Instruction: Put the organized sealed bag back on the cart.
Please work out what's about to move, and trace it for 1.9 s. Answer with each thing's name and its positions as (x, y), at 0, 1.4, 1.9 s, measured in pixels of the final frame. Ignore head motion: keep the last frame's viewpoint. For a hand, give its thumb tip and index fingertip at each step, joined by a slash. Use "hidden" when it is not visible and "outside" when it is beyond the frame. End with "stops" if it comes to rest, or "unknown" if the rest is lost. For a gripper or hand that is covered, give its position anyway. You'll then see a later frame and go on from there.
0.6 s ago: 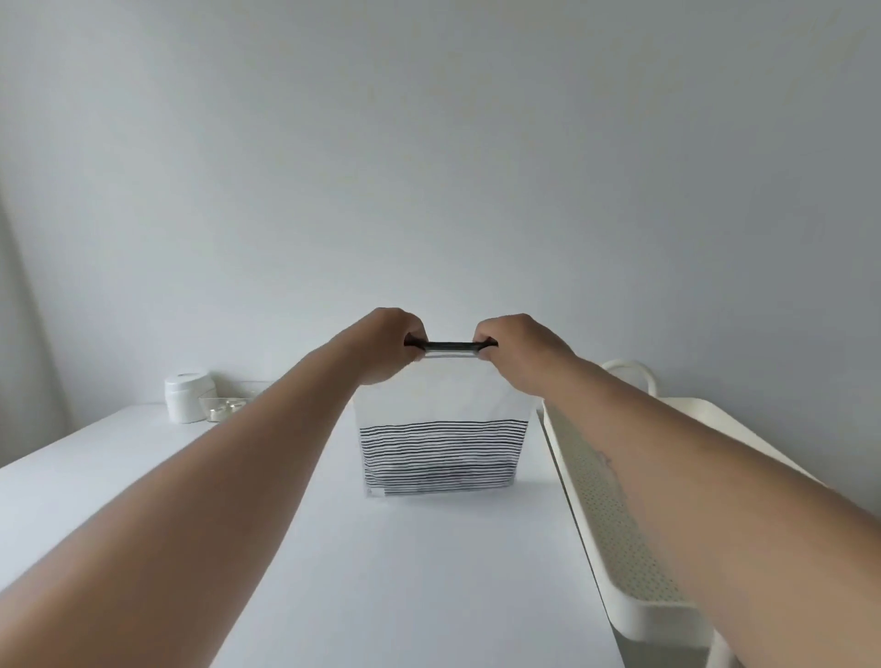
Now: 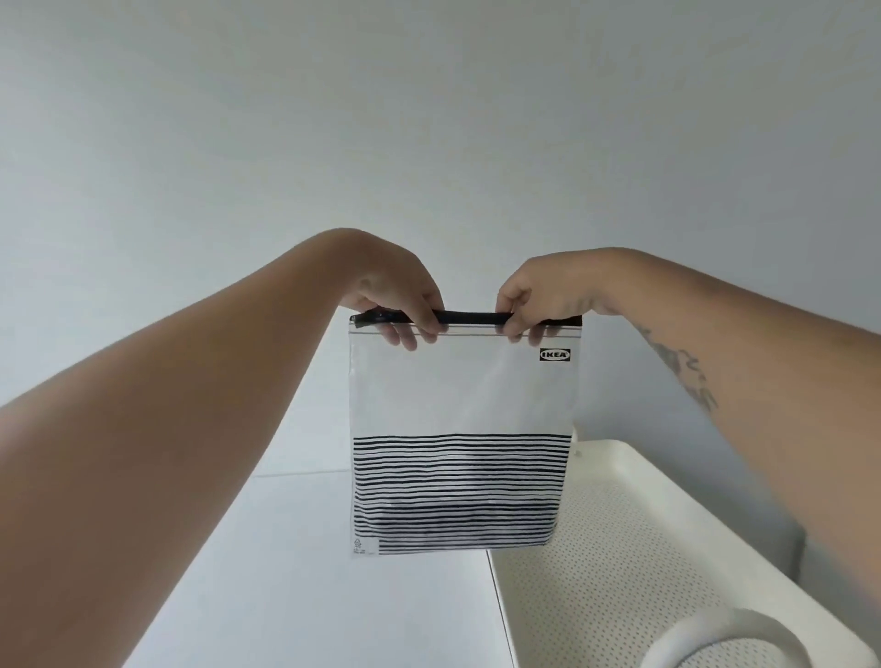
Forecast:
clear zip bag with black stripes: (461, 432) (594, 487) (581, 532)
left hand: (437, 329)/(440, 331) (588, 502)/(589, 509) (596, 596)/(581, 597)
right hand: (506, 334)/(502, 336) (639, 507)/(633, 508) (657, 601)/(644, 593)

